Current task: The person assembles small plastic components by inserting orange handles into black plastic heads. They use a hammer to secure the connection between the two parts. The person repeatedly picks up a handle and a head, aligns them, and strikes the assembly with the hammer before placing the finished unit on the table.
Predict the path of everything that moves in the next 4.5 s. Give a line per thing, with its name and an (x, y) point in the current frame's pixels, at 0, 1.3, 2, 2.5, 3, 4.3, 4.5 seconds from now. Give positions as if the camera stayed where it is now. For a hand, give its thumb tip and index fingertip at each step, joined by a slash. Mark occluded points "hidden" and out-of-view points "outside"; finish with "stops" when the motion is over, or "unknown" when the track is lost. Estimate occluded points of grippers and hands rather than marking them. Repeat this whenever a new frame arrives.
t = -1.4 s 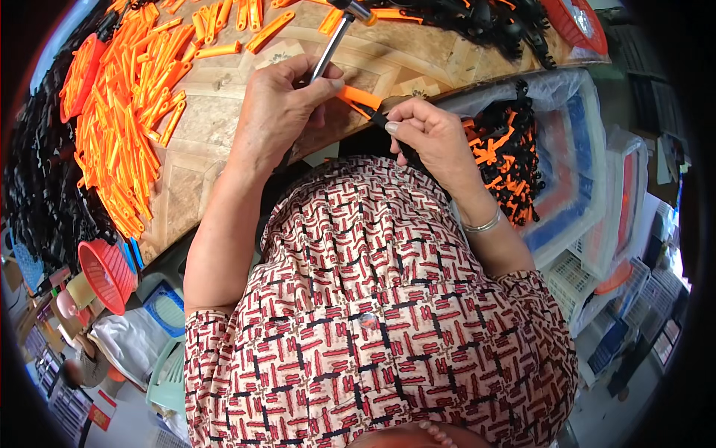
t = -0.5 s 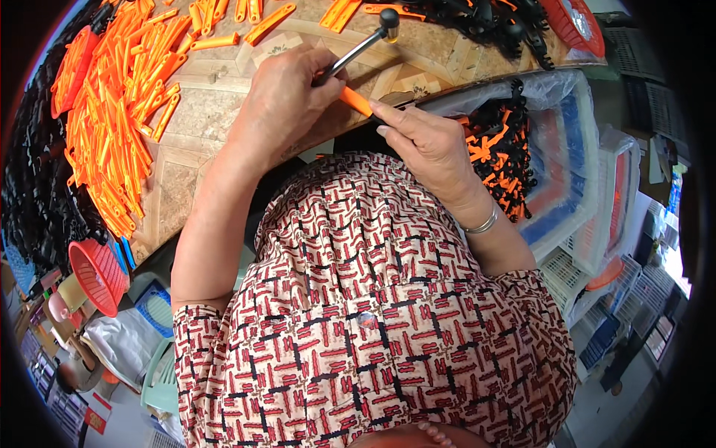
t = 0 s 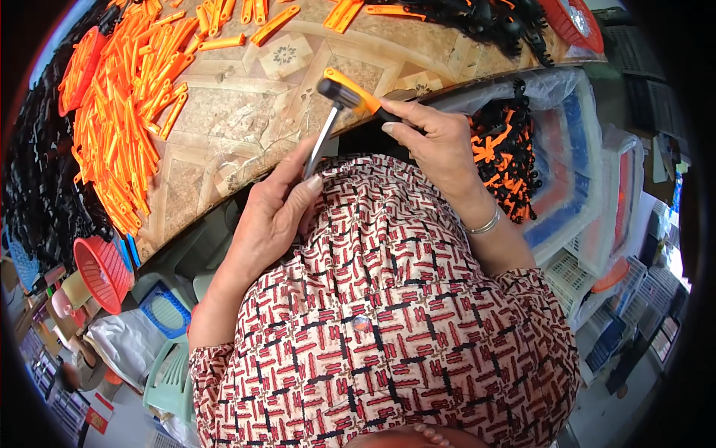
small mallet with black and yellow head: (323, 134) (256, 87) (286, 4) outside (251, 33) (306, 55) (266, 53)
black pasta server head: hidden hidden (390, 75) (408, 110) (394, 115) (392, 124) (383, 118)
orange handle half: hidden hidden hidden hidden hidden (347, 80) (311, 65)
left hand: (315, 181)/(314, 138) (272, 120)/(270, 96) (285, 27)/(270, 25) (328, 16)/(311, 4) (268, 49)/(256, 57) (347, 76)/(331, 62) (307, 61)/(293, 52)
right hand: (389, 129)/(385, 103) (432, 3)/outside (410, 85)/(399, 68) (405, 119)/(402, 98) (396, 130)/(392, 95) (377, 131)/(378, 107) (377, 127)/(381, 101)

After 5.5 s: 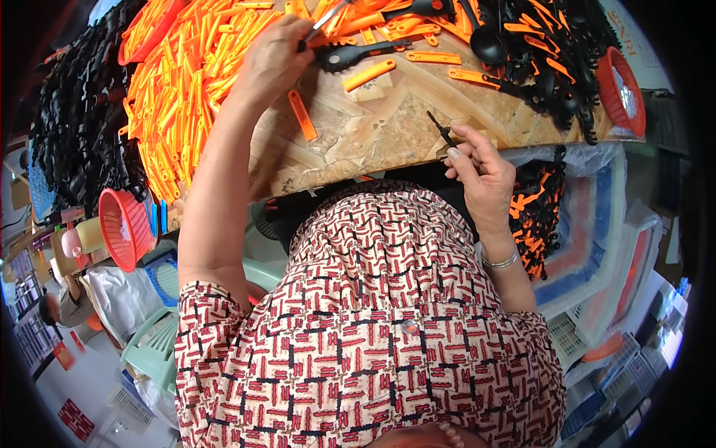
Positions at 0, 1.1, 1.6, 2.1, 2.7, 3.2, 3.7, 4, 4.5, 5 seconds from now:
small mallet with black and yellow head: (321, 22) (339, 95) (285, 92) (339, 118) (346, 127) (355, 118) (288, 91) (368, 77) (421, 56) (390, 92)
black pasta server head: (453, 146) (422, 109) (420, 119) (403, 140) (394, 153) (394, 162) (436, 190) (438, 186) (434, 187) (433, 193)
orange handle half: hidden (380, 121) (324, 114) (354, 140) (359, 147) (365, 150) (408, 136) (411, 135) (408, 134) hidden
orange handle half: (368, 75) (368, 75) (368, 75) (368, 75) (368, 75) (368, 75) (368, 75) (368, 75) (400, 109) (428, 142)
left hand: (313, 44)/(315, 32) (360, 129)/(364, 108) (318, 118)/(311, 116) (336, 152)/(335, 132) (352, 154)/(339, 142) (361, 150)/(356, 136) (299, 112)/(296, 103) (358, 101)/(361, 86) (393, 70)/(387, 57) (409, 118)/(401, 110)
right hand: (451, 151)/(453, 127) (406, 121)/(408, 97) (401, 134)/(404, 106) (390, 147)/(388, 134) (388, 162)/(394, 150) (402, 170)/(400, 147) (431, 171)/(415, 175) (433, 170)/(417, 172) (429, 168)/(416, 175) (427, 170)/(415, 179)

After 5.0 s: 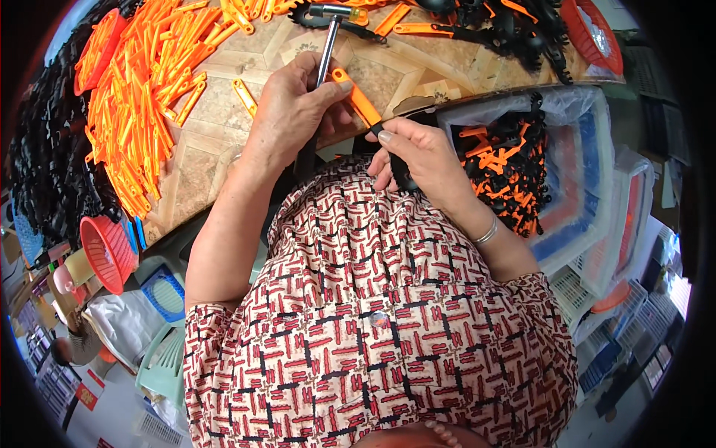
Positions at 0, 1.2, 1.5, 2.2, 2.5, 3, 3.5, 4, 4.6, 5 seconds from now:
small mallet with black and yellow head: (326, 60) (318, 94) (327, 106) (223, 70) (216, 86) (261, 79) (312, 63) (241, 1) (250, 39) (258, 53)
black pasta server head: (341, 25) (341, 25) (341, 25) (341, 25) (323, 16) (302, 96) (385, 74) (383, 78) (347, 99) (348, 114)
orange handle half: hidden hidden hidden hidden hidden hidden hidden (251, 30) (273, 54) (287, 78)
left hand: (350, 83)/(342, 77) (292, 143)/(300, 103) (293, 146)/(319, 108) (234, 94)/(221, 75) (226, 106)/(222, 91) (279, 108)/(284, 89) (335, 85)/(320, 56) (252, 14)/(233, 28) (257, 61)/(259, 63) (268, 73)/(272, 75)
right hand: (380, 134)/(371, 146) (374, 128)/(372, 147) (373, 127)/(370, 144) (462, 71)/(464, 66) (344, 23)/(351, 21) (326, 87)/(323, 82) (388, 42)/(366, 50) (369, 68)/(355, 69) (326, 90)/(313, 112) (322, 97)/(311, 122)

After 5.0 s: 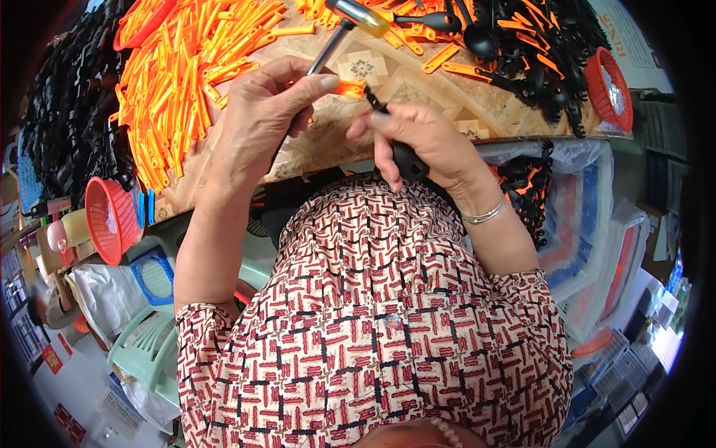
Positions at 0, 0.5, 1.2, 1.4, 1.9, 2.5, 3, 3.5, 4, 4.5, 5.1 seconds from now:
small mallet with black and yellow head: (323, 58) (319, 85) (316, 98) (321, 112) (327, 116) (337, 107) (339, 123) (357, 138) (356, 129) (296, 84) (397, 118)
orange handle half: (295, 96) (295, 96) (295, 96) (295, 96) (295, 96) (295, 96) (295, 96) (295, 96) (295, 96) (298, 109) (397, 139)
black pasta server head: (394, 134) (391, 108) (376, 133) (371, 142) (371, 147) (372, 138) (387, 150) (390, 167) (385, 160) (433, 183) (420, 178)
orange handle half: (345, 88) (353, 111) (335, 125) (338, 135) (341, 137) (345, 129) (351, 140) (364, 154) (361, 150) (397, 133) hidden
left hand: (329, 80)/(330, 83) (344, 105)/(338, 97) (310, 133)/(305, 110) (314, 138)/(309, 120) (314, 140)/(309, 120) (333, 134)/(320, 122) (326, 142)/(321, 126) (348, 156)/(337, 139) (347, 149)/(335, 140) (288, 103)/(291, 84) (382, 142)/(385, 124)
right hand: (374, 114)/(356, 134) (369, 115)/(373, 101) (359, 151)/(356, 164) (353, 161)/(352, 175) (354, 170)/(353, 181) (364, 152)/(378, 145) (373, 171)/(380, 185) (371, 187)/(377, 198) (374, 178)/(379, 163) (421, 168)/(418, 178) (406, 166)/(405, 180)

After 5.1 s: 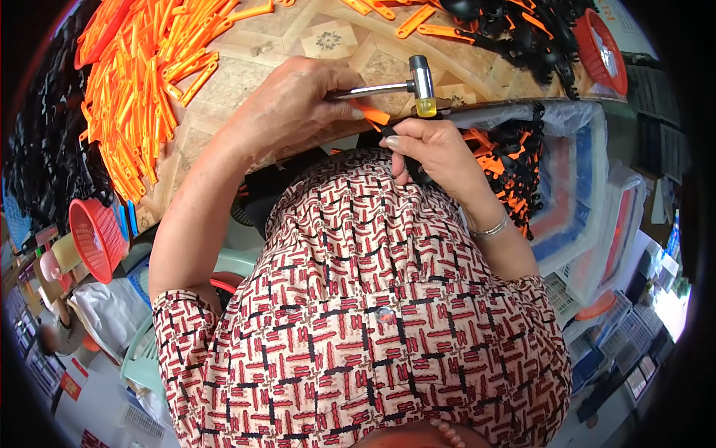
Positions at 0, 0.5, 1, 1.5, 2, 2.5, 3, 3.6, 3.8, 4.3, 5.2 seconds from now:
small mallet with black and yellow head: (371, 90) (377, 99) (347, 54) (284, 106) (306, 108) (235, 91) (215, 95) (221, 90) (229, 92) (241, 87) (260, 90)
black pasta server head: (403, 151) (403, 155) (392, 157) (392, 165) (391, 164) (505, 158) hidden hidden hidden hidden hidden
bunch of black and orange utensils: (524, 25) (524, 25) (524, 25) (524, 25) (524, 25) (524, 25) (524, 25) (524, 25) (524, 25) (524, 25) outside
left hand: (357, 116)/(359, 97) (362, 110)/(363, 95) (328, 80)/(331, 64) (272, 145)/(272, 95) (292, 145)/(307, 101) (226, 105)/(236, 91) (209, 106)/(223, 99) (218, 106)/(230, 96) (222, 106)/(238, 99) (231, 103)/(251, 93) (246, 111)/(268, 100)
right hand: (387, 140)/(387, 154) (385, 141)/(383, 151) (372, 127)/(374, 155) (371, 130)/(368, 149) (368, 133)/(364, 148) (509, 168)/(511, 165) (477, 152)/(479, 131) (496, 179)/(500, 155) (508, 196)/(510, 166) (550, 143)/(559, 132) outside

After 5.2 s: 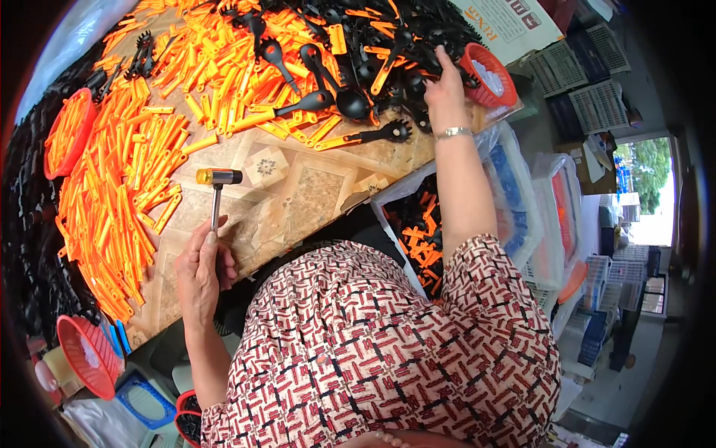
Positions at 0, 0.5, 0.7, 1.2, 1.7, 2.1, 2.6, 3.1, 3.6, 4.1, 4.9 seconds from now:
small mallet with black and yellow head: (216, 213) (213, 209) (209, 208) (207, 205) (184, 205) (146, 206) (170, 178) (221, 201) (247, 195) (255, 193) (259, 222)
black utensil with orange handle: hidden hidden hidden hidden hidden (281, 84) (330, 117) (312, 228) stops
orange handle half: hidden hidden hidden hidden hidden hidden hidden (258, 219) (279, 212) (285, 214) (286, 213)
bunch of black and orange utensils: (405, 65) (336, 38) (288, 45) (190, 110) (190, 110) (190, 110) (190, 110) hidden hidden hidden hidden
left hand: (210, 232)/(223, 220) (211, 227)/(222, 216) (207, 222)/(220, 211) (206, 224)/(216, 212) (189, 222)/(197, 208) (161, 214)/(158, 216) (180, 192)/(173, 185) (244, 210)/(242, 205) (270, 202)/(266, 201) (278, 203)/(270, 202) (248, 264)/(249, 229)
right hand: (437, 47)/(434, 50) outside (293, 7)/outside (307, 84)/(293, 80) (246, 113)/(251, 84) (271, 80)/(271, 73) (327, 126)/(320, 105) (314, 229)/(303, 223) (307, 231)/(296, 219) (304, 227)/(296, 217) (305, 228)/(308, 219)

